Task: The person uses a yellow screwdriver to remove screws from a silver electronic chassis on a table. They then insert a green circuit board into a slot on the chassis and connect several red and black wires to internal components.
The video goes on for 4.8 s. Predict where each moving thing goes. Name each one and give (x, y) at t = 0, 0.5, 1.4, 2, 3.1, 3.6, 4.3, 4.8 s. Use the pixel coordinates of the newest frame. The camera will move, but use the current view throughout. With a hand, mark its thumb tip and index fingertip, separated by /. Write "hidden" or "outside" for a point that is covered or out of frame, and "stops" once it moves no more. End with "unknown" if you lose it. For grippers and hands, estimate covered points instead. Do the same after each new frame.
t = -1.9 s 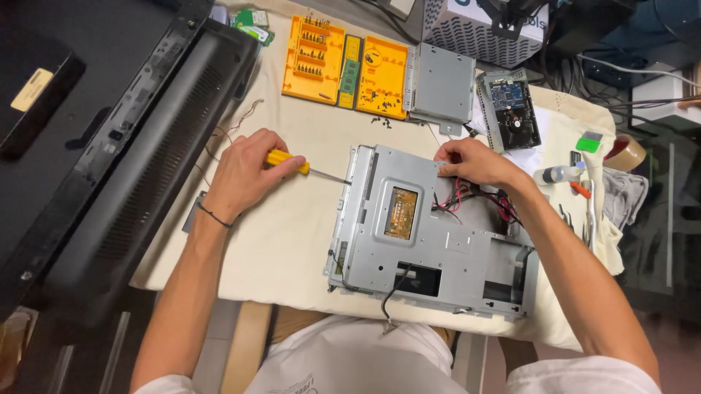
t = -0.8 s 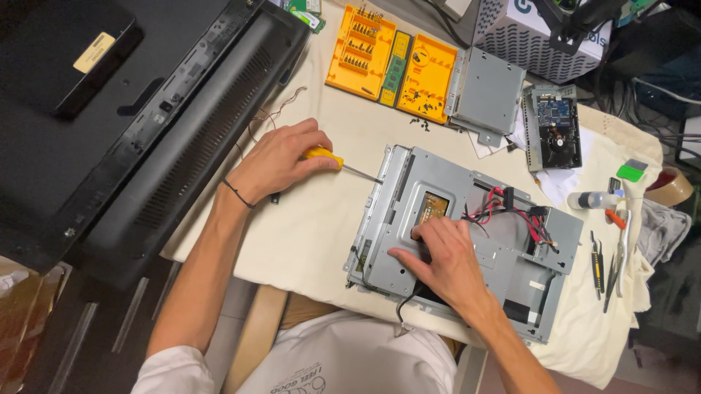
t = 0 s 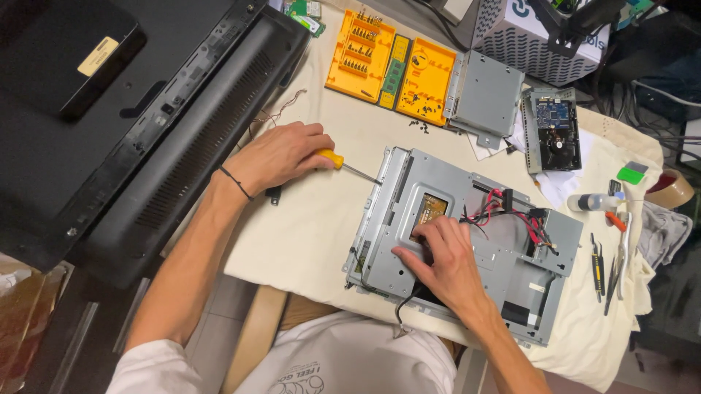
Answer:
left hand: (336, 168)/(328, 156) (338, 163)/(330, 155) (338, 163)/(335, 155) (324, 167)/(325, 149) (327, 135)/(326, 141) (323, 148)/(327, 133) (327, 123)/(325, 127) (324, 130)/(317, 136)

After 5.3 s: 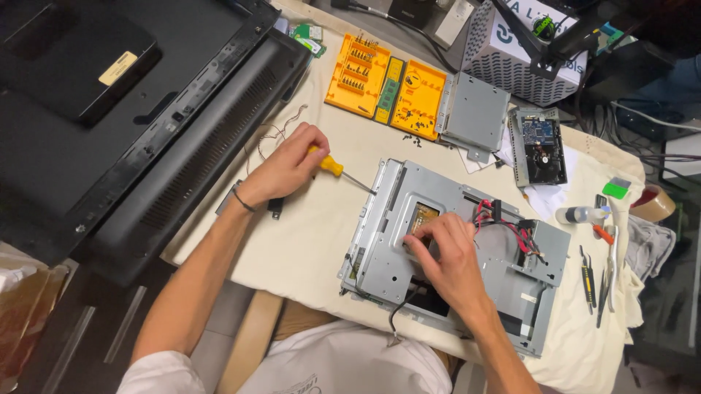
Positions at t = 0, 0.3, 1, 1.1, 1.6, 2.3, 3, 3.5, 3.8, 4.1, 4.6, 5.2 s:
left hand: (322, 154)/(325, 150) (331, 147)/(321, 150) (321, 152)/(322, 149) (319, 165)/(324, 146) (325, 154)/(324, 138) (323, 178)/(323, 169) (334, 183)/(321, 167) (335, 176)/(325, 170) (334, 179)/(327, 172) (330, 171)/(321, 169) stops
right hand: (403, 239)/(418, 241) (418, 231)/(428, 238) (426, 231)/(435, 239) (426, 231)/(436, 239) (431, 231)/(440, 239) (429, 230)/(438, 238) (439, 238)/(447, 246) stops

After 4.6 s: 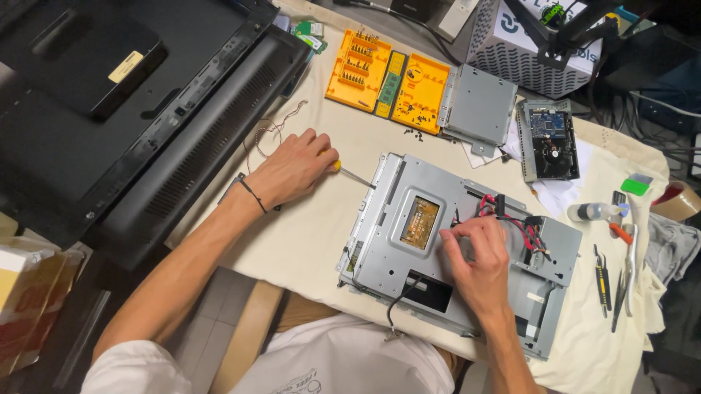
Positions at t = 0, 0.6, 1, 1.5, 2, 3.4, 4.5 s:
yellow screwdriver: (336, 165) (337, 166) (301, 152) (271, 178) (310, 220) (310, 220) (318, 215)
left hand: (336, 166)/(327, 164) (332, 166)/(329, 165) (298, 157)/(293, 150) (264, 180)/(263, 175) (306, 227)/(317, 214) (308, 229)/(312, 216) (305, 212)/(308, 215)
right hand: (444, 230)/(452, 238) (441, 232)/(447, 239) (459, 242)/(466, 247) (452, 237)/(458, 243) (388, 226)/(380, 205) (466, 218)/(474, 206) (513, 277)/(517, 274)

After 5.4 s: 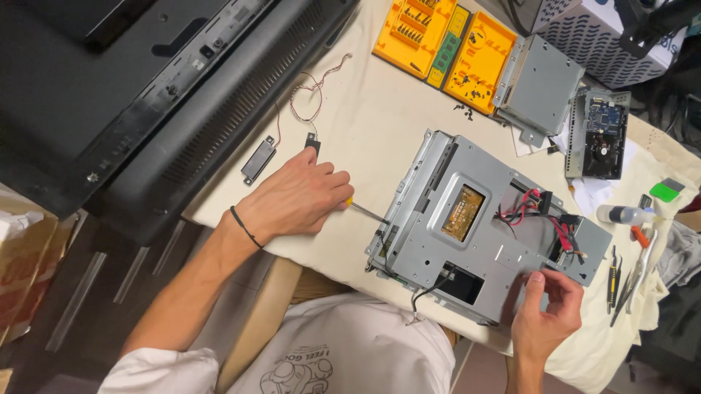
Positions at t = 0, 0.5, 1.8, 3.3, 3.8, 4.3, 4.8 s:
left hand: (343, 199)/(331, 200) (328, 182)/(347, 194) (345, 208)/(332, 190) (342, 200)/(338, 196) (331, 186)/(340, 191) (349, 199)/(337, 186) (351, 215)/(333, 193)
right hand: (541, 275)/(547, 273) (542, 272)/(547, 268) (546, 281)/(555, 279) (546, 284)/(552, 282) (554, 292)/(557, 288) stops

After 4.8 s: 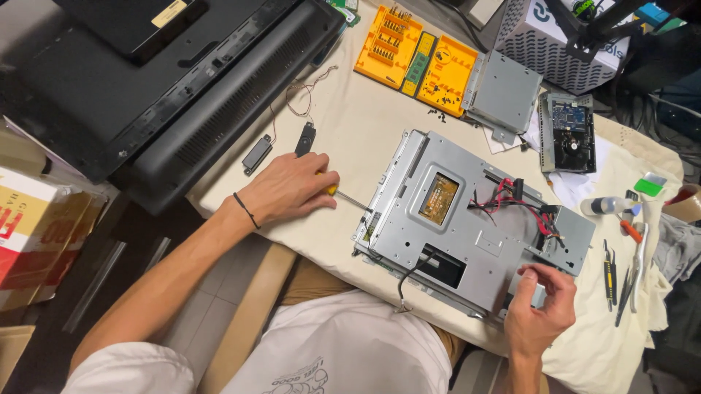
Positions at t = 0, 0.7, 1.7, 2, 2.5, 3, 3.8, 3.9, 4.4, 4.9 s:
left hand: (338, 204)/(322, 186) (322, 189)/(316, 179) (318, 156)/(319, 164) (304, 180)/(314, 182) (323, 176)/(325, 164) (318, 154)/(316, 156) (329, 175)/(317, 182) (330, 180)/(314, 183) (329, 185)/(313, 180) (328, 186)/(308, 182)
right hand: (534, 272)/(536, 267) (531, 268)/(534, 263) (528, 266)/(530, 261) (527, 266)/(528, 261) (528, 265)/(529, 261) (524, 262)/(525, 258) (477, 259)/(486, 249) (442, 264)/(456, 241) (432, 269)/(446, 239) (437, 263)/(446, 239)

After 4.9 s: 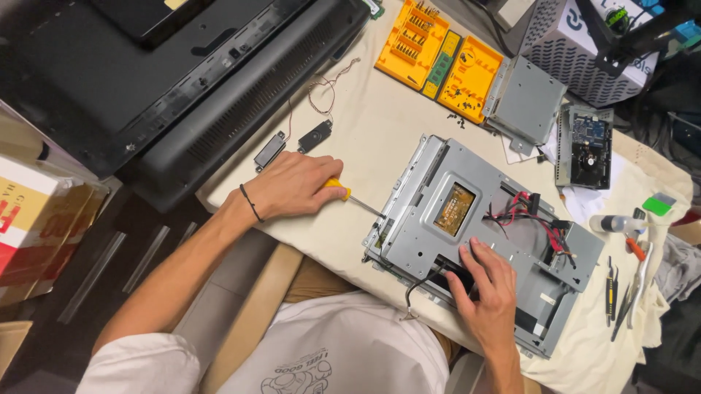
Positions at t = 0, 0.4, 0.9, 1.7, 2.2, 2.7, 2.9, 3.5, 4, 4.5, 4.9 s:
yellow screwdriver: (345, 194) (354, 198) (372, 196) (354, 139) stops
green memory circuit board: (440, 69) (440, 69) (440, 69) (440, 69) (440, 69) (440, 69) (440, 69) (439, 69) (458, 79) (490, 203) (482, 216)
left hand: (345, 189)/(323, 184) (338, 199)/(341, 199) (365, 211)/(369, 195) (353, 153)/(345, 139) (362, 162)/(369, 151) (378, 172)/(382, 157) (379, 172)/(383, 157) (374, 167)/(379, 153) (378, 168)/(381, 158) (428, 199)/(433, 187) (434, 205)/(440, 193)
right hand: (450, 274)/(461, 250) (427, 261)/(429, 245) (385, 244)/(383, 214) (458, 254)/(450, 249) (533, 297)/(529, 290) (530, 214)/(533, 202) (486, 128)/(498, 101) (427, 86)/(442, 54) (447, 100)/(471, 74) (480, 220)/(504, 209) (473, 231)/(492, 212)

